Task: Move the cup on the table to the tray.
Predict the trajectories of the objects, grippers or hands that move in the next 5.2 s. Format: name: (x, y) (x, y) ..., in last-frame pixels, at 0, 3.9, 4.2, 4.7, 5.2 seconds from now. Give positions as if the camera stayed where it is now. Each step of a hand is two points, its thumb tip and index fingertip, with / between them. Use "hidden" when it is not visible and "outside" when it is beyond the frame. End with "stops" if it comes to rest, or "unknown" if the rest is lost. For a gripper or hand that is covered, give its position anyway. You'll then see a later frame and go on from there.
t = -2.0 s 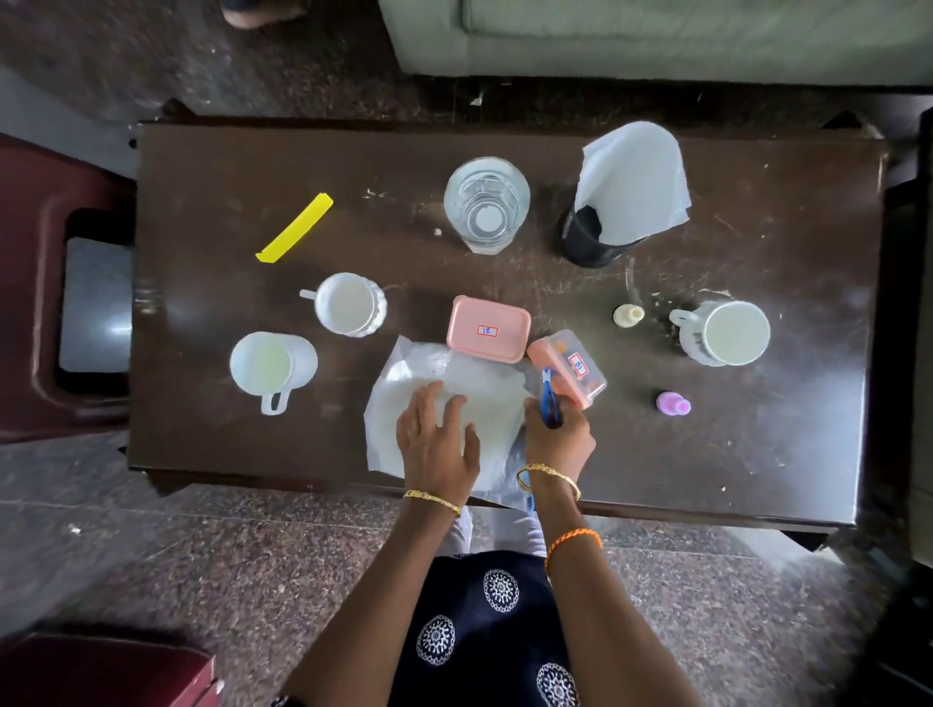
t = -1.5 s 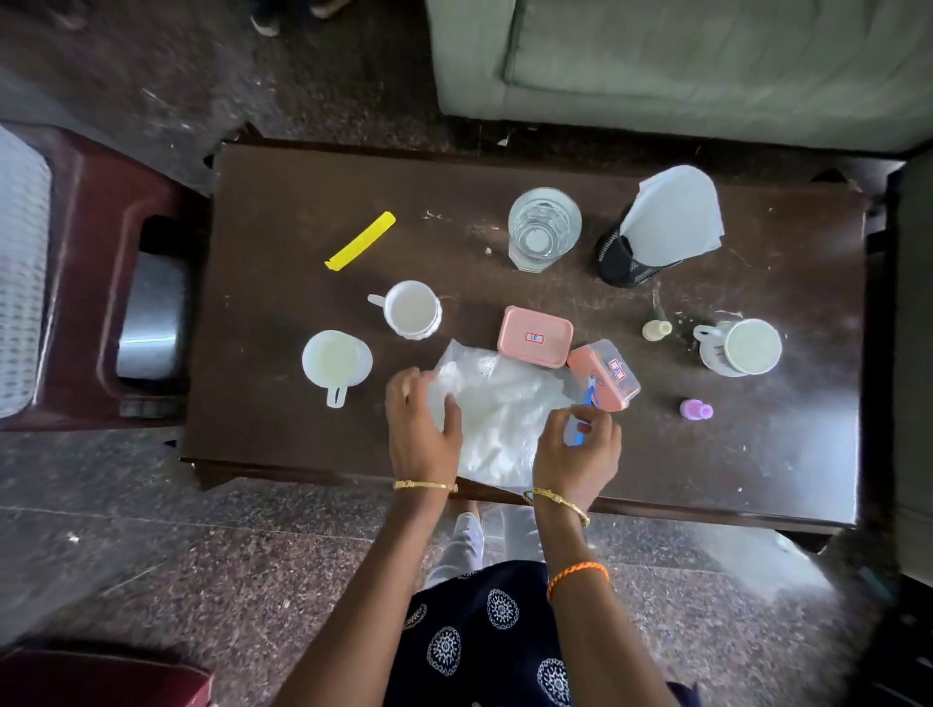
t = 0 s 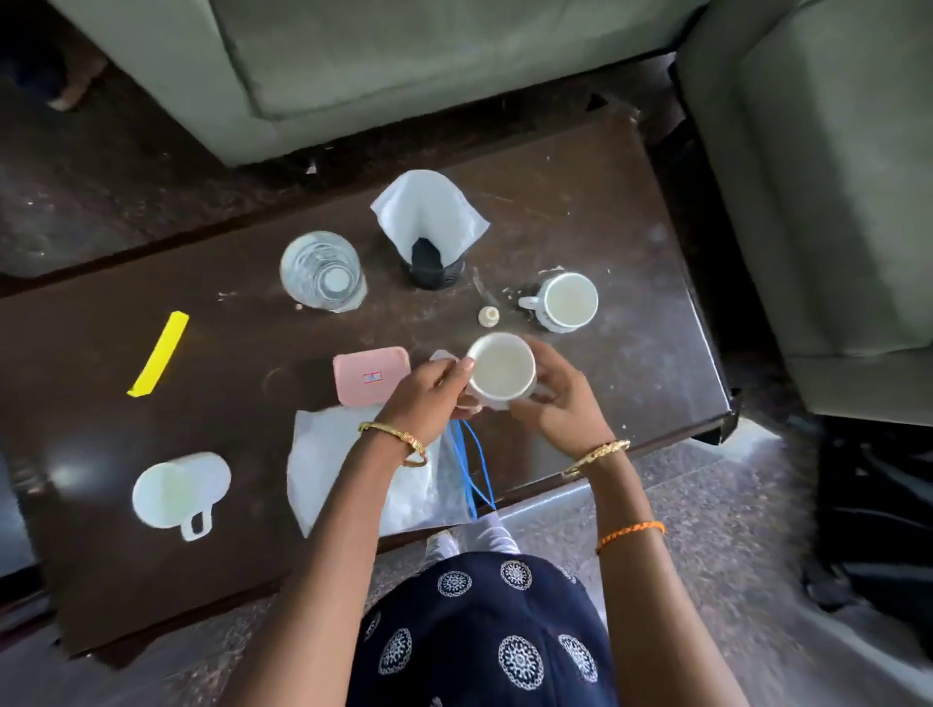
small white cup: (500, 369) outside stops
white patterned cup: (564, 302) outside outside outside outside
left hand: (467, 362)/(479, 377) outside outside outside outside
right hand: (502, 403)/(501, 346) outside outside outside outside

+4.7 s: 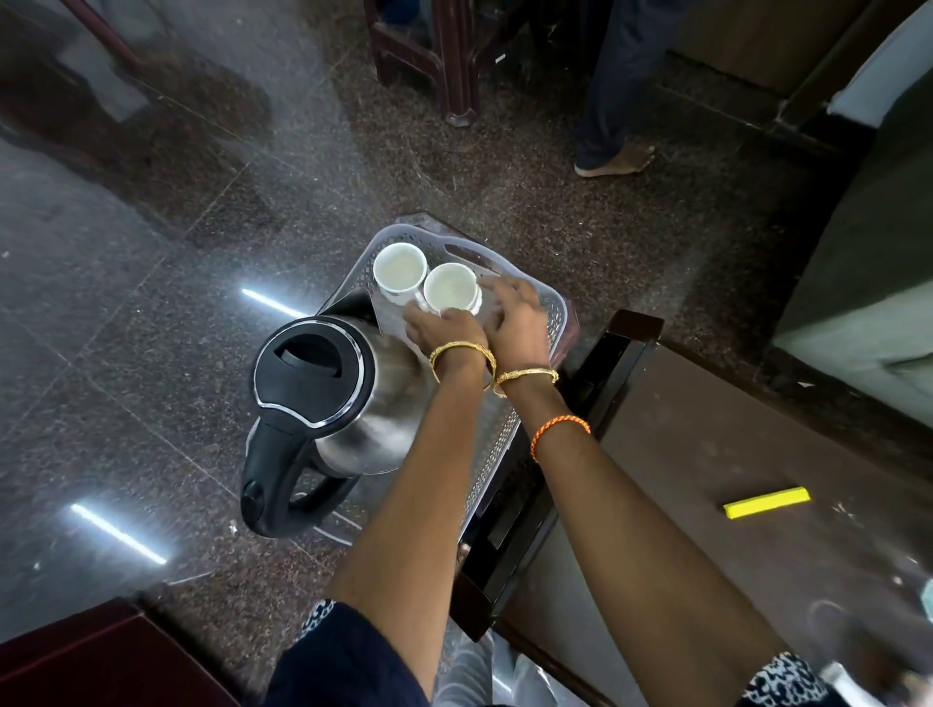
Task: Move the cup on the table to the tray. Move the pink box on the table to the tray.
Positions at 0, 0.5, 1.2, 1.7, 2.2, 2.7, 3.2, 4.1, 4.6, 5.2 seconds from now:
larger white mug: hidden (779, 683) (732, 637) (671, 454) (500, 319) stops
pink lidded box: hidden outside outside outside outside outside outside outside outside (791, 601)
clear box with pink lid: hidden outside outside outside outside outside outside outside outside (856, 621)
left hand: (443, 315)/(416, 303) (607, 467)/(611, 464) (708, 617)/(703, 592) (603, 436)/(616, 445) (495, 345)/(485, 343) (498, 344)/(481, 333) (553, 405)/(572, 400) outside/(918, 662) outside (754, 564)/(751, 558)
right hand: (506, 319)/(484, 280) (693, 526)/(673, 505) (734, 660)/(726, 663) (691, 469)/(679, 483) (533, 310)/(537, 314) (545, 306)/(543, 298) (633, 389)/(624, 406) outside outside (931, 672)/(931, 648)

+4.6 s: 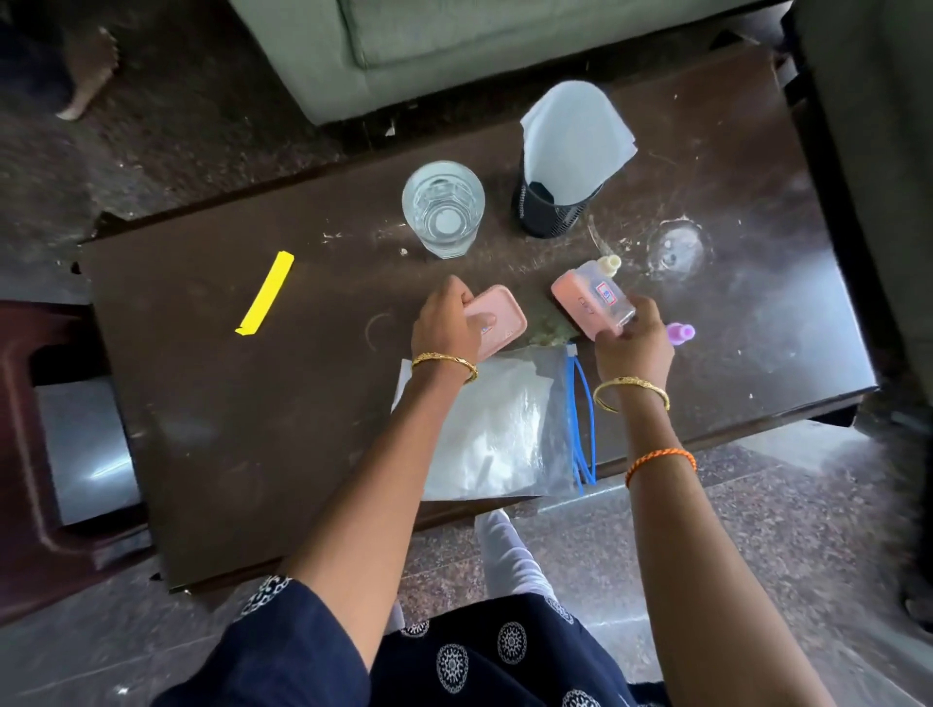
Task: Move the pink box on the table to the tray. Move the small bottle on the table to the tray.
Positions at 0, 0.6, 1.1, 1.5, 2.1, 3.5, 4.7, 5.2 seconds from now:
pink lidded box: (493, 321) (155, 397) outside outside outside outside stops
clear box with pink lid: (592, 302) (285, 341) outside outside outside hidden hidden hidden
small cream bottle: (608, 265) (608, 265) hidden hidden hidden hidden (621, 273) (480, 310)
small purple bottle: (679, 334) (679, 334) hidden hidden hidden hidden (676, 336) (542, 334)
left hand: (488, 314)/(466, 303) (121, 394)/(119, 391) outside outside outside outside (619, 280)/(626, 255) (473, 317)/(478, 305)
right hand: (611, 337)/(623, 300) (302, 337)/(300, 316) outside outside outside (51, 443)/(36, 449) (671, 336)/(681, 327) (530, 329)/(539, 329)

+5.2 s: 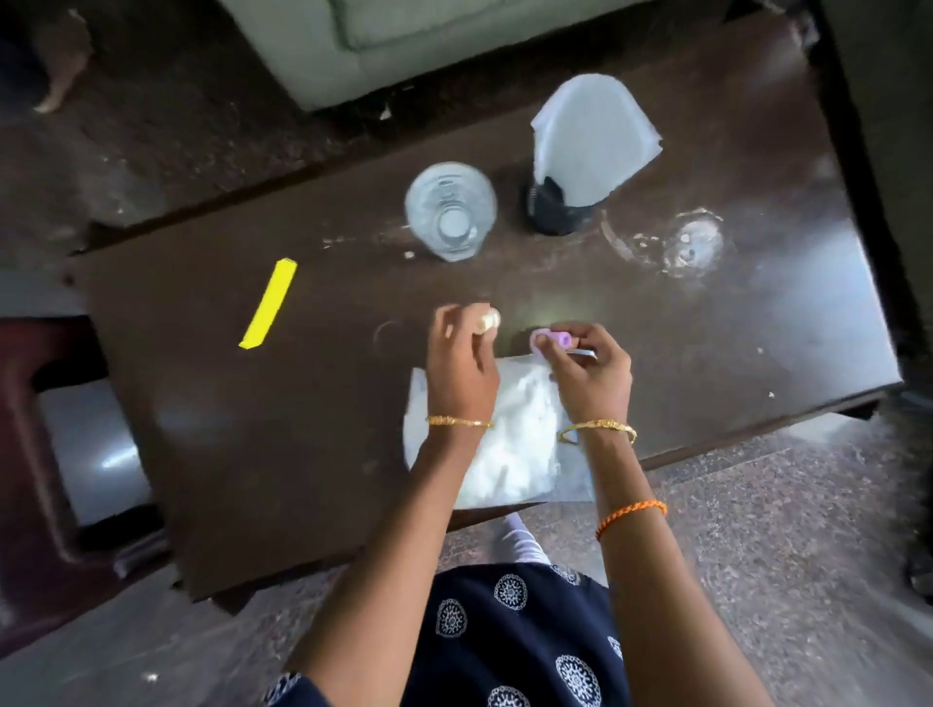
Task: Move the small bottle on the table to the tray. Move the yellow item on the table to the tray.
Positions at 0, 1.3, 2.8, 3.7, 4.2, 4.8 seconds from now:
small cream bottle: (487, 321) outside outside stops
small purple bottle: (551, 341) hidden outside stops
yellow sealing clip: (268, 303) (268, 303) (241, 314) (99, 499) outside outside
left hand: (479, 328)/(484, 314) outside (229, 352)/(214, 325) (88, 539)/(98, 516) outside outside
right hand: (539, 337)/(549, 338) outside (265, 316)/(286, 335) (142, 465)/(128, 457) outside outside

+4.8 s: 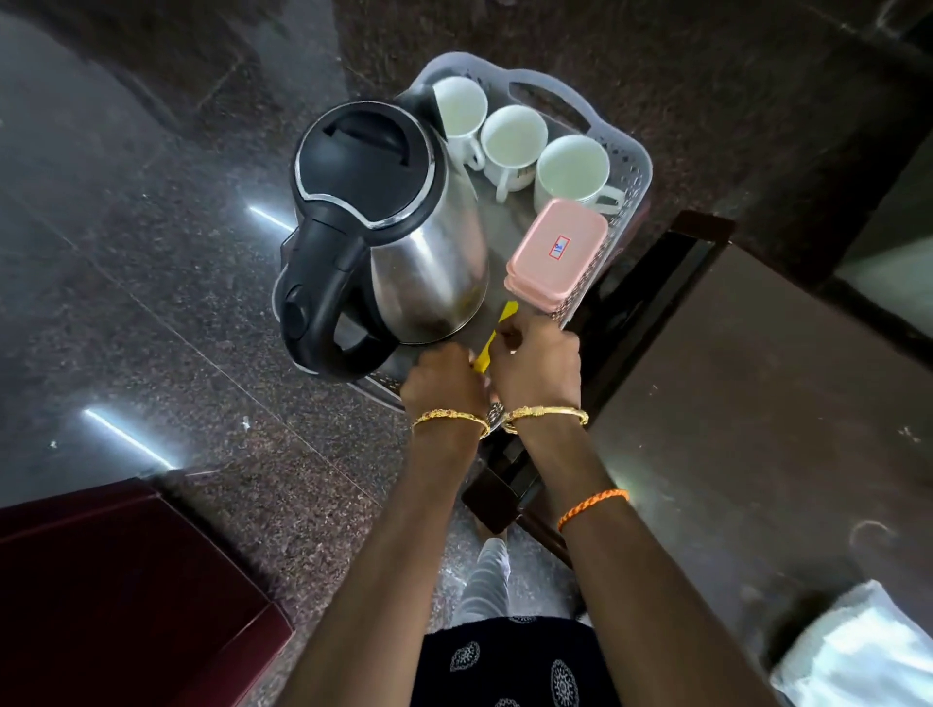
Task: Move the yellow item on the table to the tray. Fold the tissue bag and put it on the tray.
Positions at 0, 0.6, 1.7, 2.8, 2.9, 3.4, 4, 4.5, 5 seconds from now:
zip bag of white tissues: (860, 652) (860, 652) (860, 652) (838, 672) (825, 665) (849, 647) (737, 570) (686, 423) (571, 154)
left hand: (478, 372)/(476, 361) (533, 372)/(526, 368) (504, 385)/(512, 362) outside outside outside (800, 542)/(775, 515) (690, 376)/(693, 357) (509, 47)/(484, 30)
right hand: (504, 332)/(502, 329) (549, 328)/(565, 341) (532, 308)/(553, 303) outside outside outside (866, 588)/(868, 573) (820, 394)/(866, 445) (656, 124)/(650, 127)

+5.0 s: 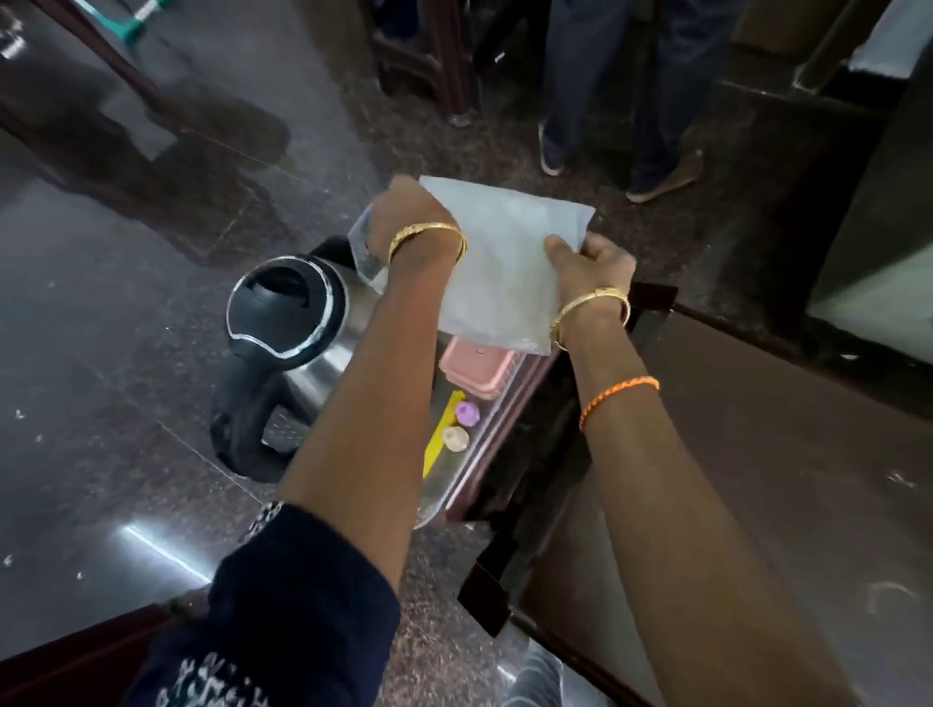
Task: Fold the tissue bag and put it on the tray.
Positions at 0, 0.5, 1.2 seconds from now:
zip bag of white tissues: (499, 262) (423, 216) (410, 212)
left hand: (415, 201)/(397, 190) (406, 179)/(353, 133) (439, 212)/(407, 191)
right hand: (548, 241)/(543, 244) (475, 204)/(485, 200) (476, 227)/(513, 190)

